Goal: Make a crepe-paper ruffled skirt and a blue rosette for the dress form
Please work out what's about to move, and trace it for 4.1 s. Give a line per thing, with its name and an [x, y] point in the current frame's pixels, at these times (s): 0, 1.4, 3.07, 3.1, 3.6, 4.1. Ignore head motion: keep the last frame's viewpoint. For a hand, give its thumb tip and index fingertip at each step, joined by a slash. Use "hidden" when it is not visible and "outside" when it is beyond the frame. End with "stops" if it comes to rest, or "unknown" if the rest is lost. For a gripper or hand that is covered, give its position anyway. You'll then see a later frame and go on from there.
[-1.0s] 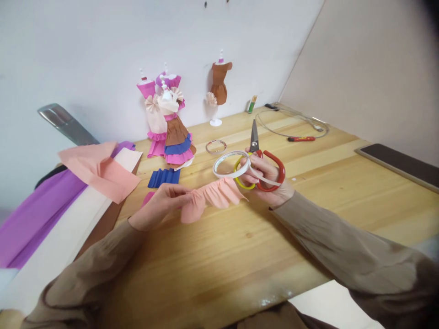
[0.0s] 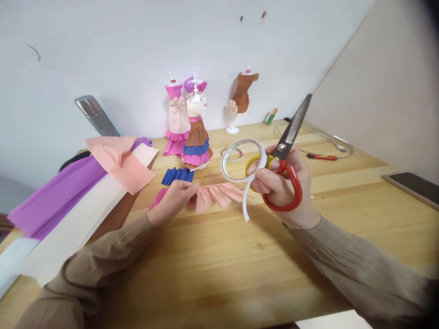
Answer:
peach crepe-paper ruffle: [216, 196] [214, 200] [215, 214] [219, 213] [223, 221] [226, 222]
white tape roll: [244, 161] [220, 172] [218, 168] [218, 169] [224, 174] [227, 175]
red and yellow handled scissors: [280, 163] [246, 168] [266, 216] [267, 216] [258, 217] [255, 215]
left hand: [207, 184]/[191, 200] [205, 193]/[201, 200] [211, 204]/[206, 206] [211, 205]/[206, 206] [215, 214]/[211, 213] [217, 215]/[212, 215]
right hand: [253, 170]/[268, 154] [231, 163]/[238, 159] [268, 228]/[251, 223] [268, 226]/[250, 222] [263, 230]/[246, 225] [261, 225]/[240, 221]

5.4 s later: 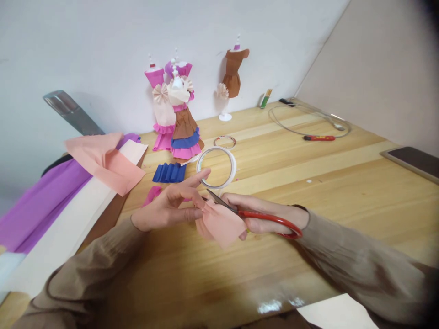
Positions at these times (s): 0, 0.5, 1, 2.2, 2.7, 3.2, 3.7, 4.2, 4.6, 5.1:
peach crepe-paper ruffle: [221, 224] [220, 221] [217, 217] [194, 196] [193, 196] [199, 208] [203, 213] [203, 214] [201, 213] [208, 219]
white tape roll: [216, 167] [215, 167] [213, 166] [192, 150] [194, 158] [203, 168] [207, 172] [208, 177] [205, 180] [205, 180]
red and yellow handled scissors: [246, 214] [243, 213] [240, 211] [244, 203] [235, 206] [234, 209] [235, 209] [235, 214] stops
left hand: [205, 218]/[204, 216] [203, 214]/[204, 212] [202, 212]/[205, 209] [179, 191]/[178, 189] [179, 191]/[180, 190] [187, 198]/[188, 196] [197, 205]/[194, 206] [198, 208]/[197, 205] [198, 206]/[198, 205] [202, 210]/[194, 216]
right hand: [238, 233]/[232, 222] [243, 223]/[229, 222] [239, 221]/[231, 220] [226, 219]/[233, 202] [231, 212]/[229, 200] [234, 215]/[218, 193] [235, 203]/[238, 199] [240, 179]/[240, 184] [250, 167]/[252, 173] [217, 187]/[212, 192]

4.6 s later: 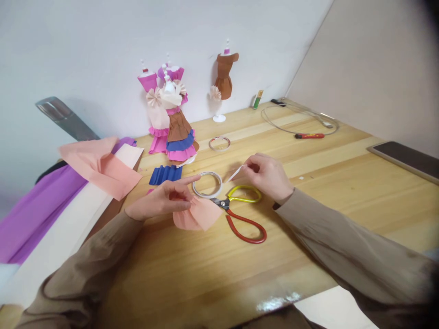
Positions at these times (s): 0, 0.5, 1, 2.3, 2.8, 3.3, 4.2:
peach crepe-paper ruffle: [197, 214] [202, 219] [193, 214] [184, 209] [193, 199] [193, 195] [192, 191]
left hand: [194, 207]/[193, 206] [197, 210]/[189, 217] [190, 202]/[185, 206] [183, 189]/[189, 194] [179, 192]/[187, 190] [172, 188]/[184, 184] [174, 172]/[185, 175]
right hand: [244, 167]/[246, 172] [210, 187]/[206, 193] [189, 200]/[200, 199] [199, 194]/[206, 202] [198, 187]/[206, 187] [198, 183]/[206, 185] [197, 185]/[206, 189]

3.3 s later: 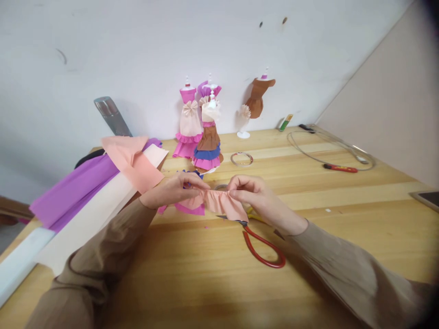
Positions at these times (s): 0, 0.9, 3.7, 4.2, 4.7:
peach crepe-paper ruffle: [219, 203] [221, 198] [209, 137] [210, 136] [213, 142]
left hand: [199, 192]/[210, 190] [207, 177]/[214, 182] unknown
right hand: [228, 192]/[234, 196] [228, 194]/[235, 199] [224, 121]/[232, 124] [228, 125]/[235, 128] [232, 131]/[236, 132]

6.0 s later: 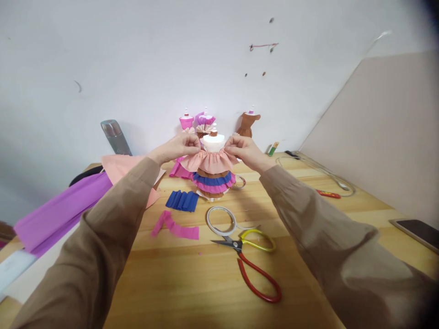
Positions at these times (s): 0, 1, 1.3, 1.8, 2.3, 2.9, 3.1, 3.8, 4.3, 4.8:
left hand: [201, 152]/[197, 153] [205, 150]/[208, 150] [208, 151]/[210, 149] [211, 152]/[215, 149] [210, 150]/[213, 146] [211, 149]/[212, 138] [208, 147]/[205, 146] [217, 154]/[216, 148] [217, 156]/[215, 150] [217, 155]/[215, 142]

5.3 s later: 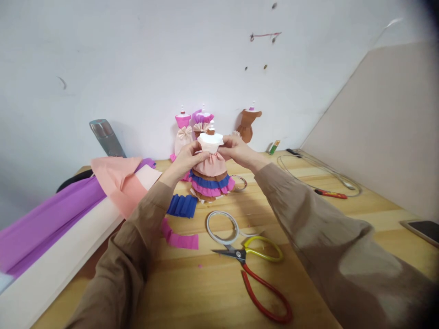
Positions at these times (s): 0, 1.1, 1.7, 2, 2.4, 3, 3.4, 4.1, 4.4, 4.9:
left hand: [211, 154]/[211, 145] [215, 157]/[213, 151] stops
right hand: [213, 152]/[210, 149] [214, 161]/[210, 159] [219, 157]/[212, 156] [220, 159]/[213, 154] [224, 159]/[219, 150] [220, 169]/[212, 166] [216, 164]/[216, 176] [216, 171]/[219, 180] [218, 174]/[218, 180] [225, 170]/[221, 174]

